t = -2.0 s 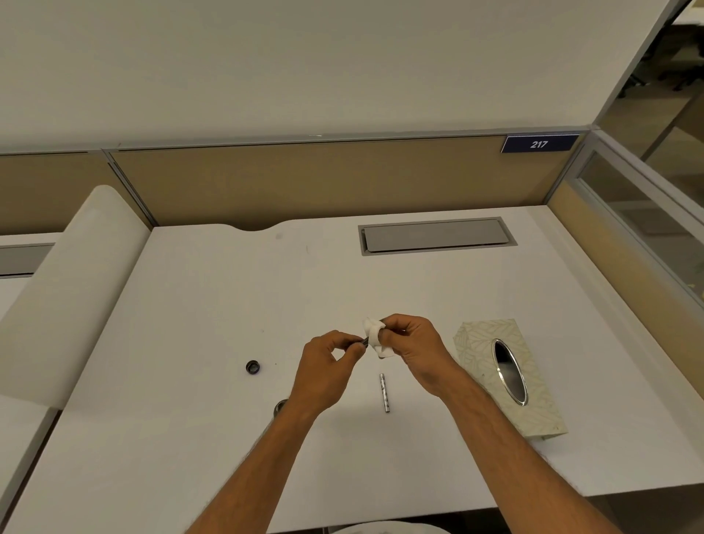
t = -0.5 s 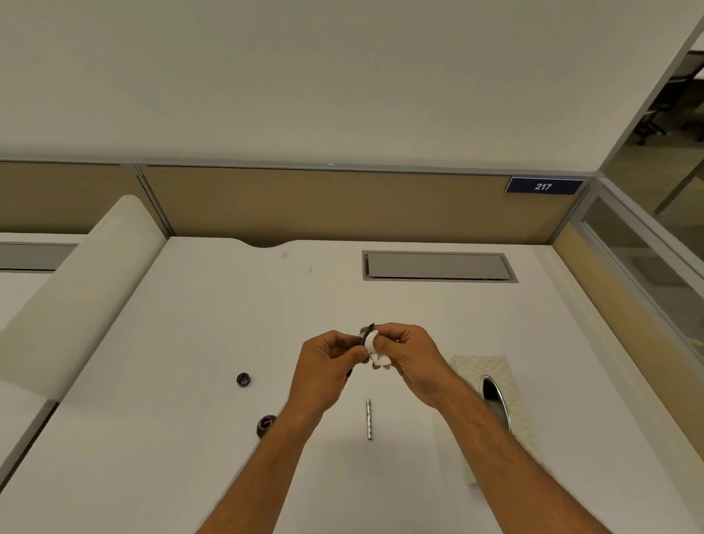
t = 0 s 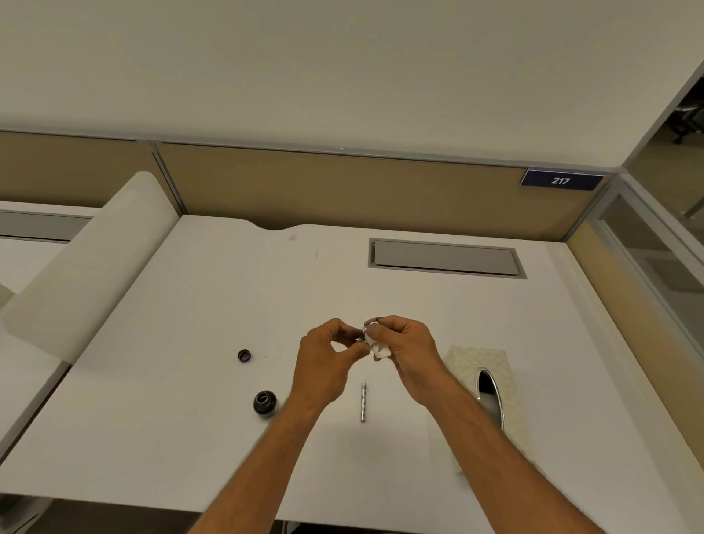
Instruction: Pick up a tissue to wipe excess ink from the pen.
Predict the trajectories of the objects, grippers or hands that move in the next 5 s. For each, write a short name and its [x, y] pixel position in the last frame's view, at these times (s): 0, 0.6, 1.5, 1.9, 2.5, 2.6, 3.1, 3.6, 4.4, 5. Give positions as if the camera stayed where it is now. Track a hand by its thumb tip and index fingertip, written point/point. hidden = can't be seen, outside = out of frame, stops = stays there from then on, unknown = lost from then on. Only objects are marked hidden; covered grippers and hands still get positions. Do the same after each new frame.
crumpled white tissue: [376, 342] [373, 330] [356, 316] [362, 304] [352, 322] [353, 325] [363, 310] [378, 312] [352, 336] [341, 334]
black pen nib section with red-tipped converter: [361, 338] [349, 331] [339, 324] [341, 327] [336, 326] [339, 328] [341, 333] [334, 329] [342, 342] [338, 337]
left hand: [368, 343]/[364, 339] [352, 340]/[348, 332] [342, 319]/[347, 309] [345, 326]/[346, 316] [334, 323]/[349, 314] [336, 324]/[351, 313] [337, 329]/[351, 322] [330, 327]/[340, 318] [340, 337]/[356, 334] [337, 333]/[349, 330]
right hand: [369, 330]/[364, 327] [370, 313]/[364, 312] [357, 305]/[354, 297] [366, 293]/[364, 286] [354, 316]/[353, 309] [352, 319]/[351, 312] [368, 302]/[365, 294] [377, 314]/[378, 301] [348, 333]/[348, 325] [338, 331]/[359, 304]

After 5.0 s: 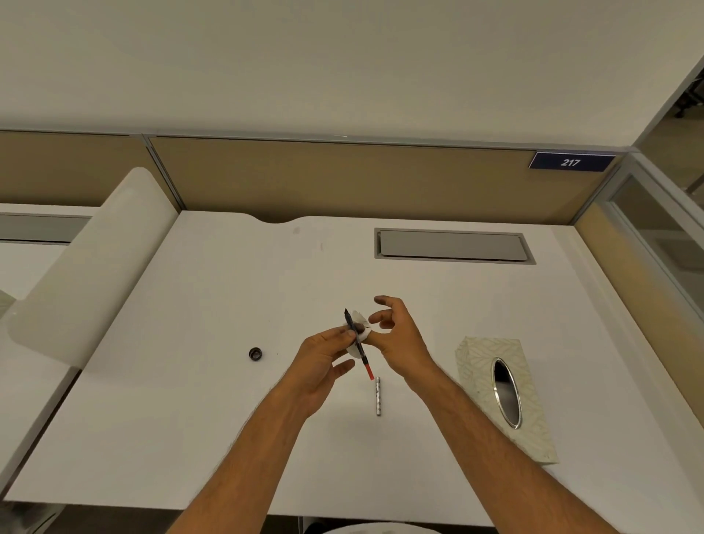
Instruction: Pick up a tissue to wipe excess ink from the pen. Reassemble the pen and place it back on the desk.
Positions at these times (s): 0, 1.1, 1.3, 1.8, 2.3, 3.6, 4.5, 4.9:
crumpled white tissue: [359, 333] [341, 317] [337, 317] [348, 312] [350, 310] [366, 336] [368, 342] [364, 343]
black pen nib section with red-tipped converter: [356, 337] [347, 313] [343, 311] [353, 304] [357, 301] [371, 317] [372, 322] [368, 323]
patterned silver pen barrel: [378, 396] [377, 393] [378, 392] [383, 361] [389, 346] [393, 354] [392, 359] [387, 360]
left hand: [355, 332]/[367, 329] [346, 306]/[352, 309] [343, 305]/[348, 309] [353, 299]/[358, 302] [355, 293]/[360, 295] [370, 320]/[383, 320] [372, 326]/[384, 326] [368, 326]/[380, 327]
right hand: [355, 330]/[374, 301] [366, 391]/[386, 388] [373, 393]/[387, 390] [379, 363]/[384, 362] [382, 352]/[388, 349] [383, 354]/[390, 351] [387, 351]/[378, 360] [376, 357]/[377, 355]

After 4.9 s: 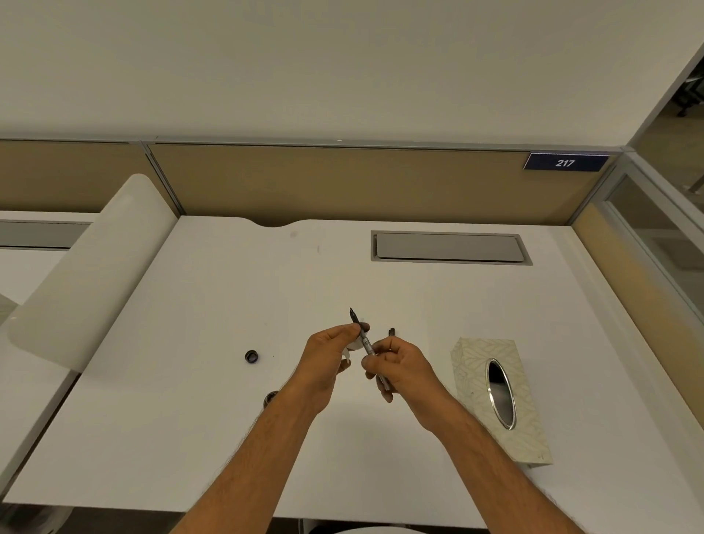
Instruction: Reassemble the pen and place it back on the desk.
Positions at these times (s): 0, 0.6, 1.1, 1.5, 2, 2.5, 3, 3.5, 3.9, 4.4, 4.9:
right hand: [365, 358]/[366, 355] [366, 355]/[367, 352] [365, 356]/[370, 352] [366, 348]/[366, 345] [365, 349]/[367, 347] [367, 343]/[362, 345] [366, 343]/[354, 346] [365, 350]/[355, 354] [365, 351]/[364, 357] [361, 351]/[362, 354] [362, 348]/[357, 346]

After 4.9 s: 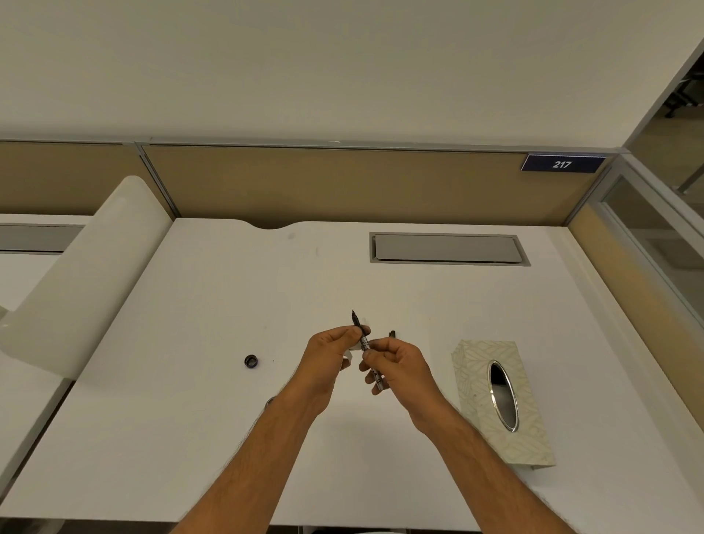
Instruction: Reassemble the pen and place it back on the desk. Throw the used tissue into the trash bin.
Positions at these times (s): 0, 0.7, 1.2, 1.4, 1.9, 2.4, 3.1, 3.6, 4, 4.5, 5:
crumpled white tissue: [354, 347] [352, 345] [349, 334] [349, 326] [353, 337] [352, 350] [348, 353] [343, 357] [342, 368] [369, 380] [421, 449]
black pen nib section with red-tipped converter: [359, 325] [359, 323] [368, 323] [374, 327] [388, 356] [391, 369] [390, 368] hidden hidden hidden [392, 372]
patterned silver pen barrel: [373, 363] [371, 361] [376, 358] [380, 360] [393, 385] [394, 396] [393, 396] [396, 403] stops
left hand: [357, 331]/[370, 332] [359, 329]/[369, 328] [351, 328]/[362, 320] [347, 328]/[360, 310] [350, 345]/[354, 325] [349, 357]/[355, 344] [344, 360]/[348, 344] [334, 357]/[340, 347] [338, 363]/[341, 355] [367, 383]/[368, 366] [412, 443]/[419, 442]
right hand: [366, 354]/[361, 351] [363, 347]/[360, 342] [371, 341]/[367, 340] [375, 344]/[370, 342] [390, 374]/[388, 373] [395, 384]/[393, 385] [394, 384]/[398, 382] [365, 362]/[357, 364] [342, 369]/[335, 356] [371, 380]/[368, 374] [418, 463]/[411, 427]

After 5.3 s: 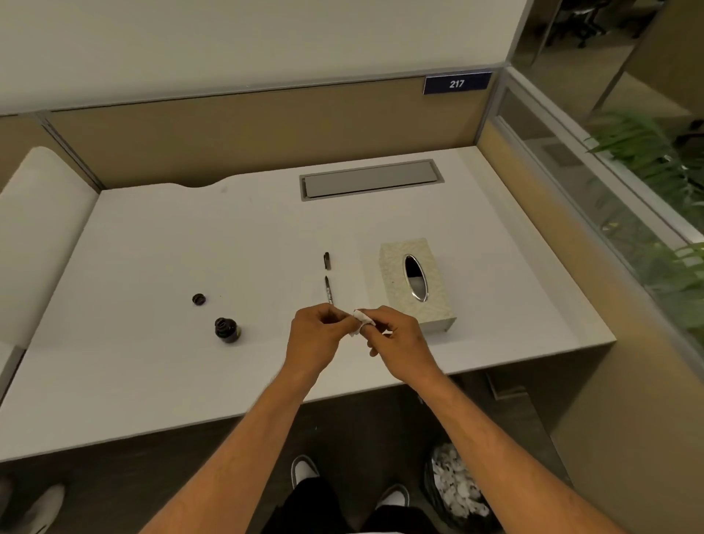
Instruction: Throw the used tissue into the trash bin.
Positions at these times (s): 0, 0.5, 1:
crumpled white tissue: [361, 320] [447, 369] [491, 438]
left hand: [361, 317]/[358, 322] [436, 361]/[435, 342] [478, 427]/[481, 398]
right hand: [364, 326]/[354, 314] [448, 372]/[445, 359] [493, 444]/[492, 434]

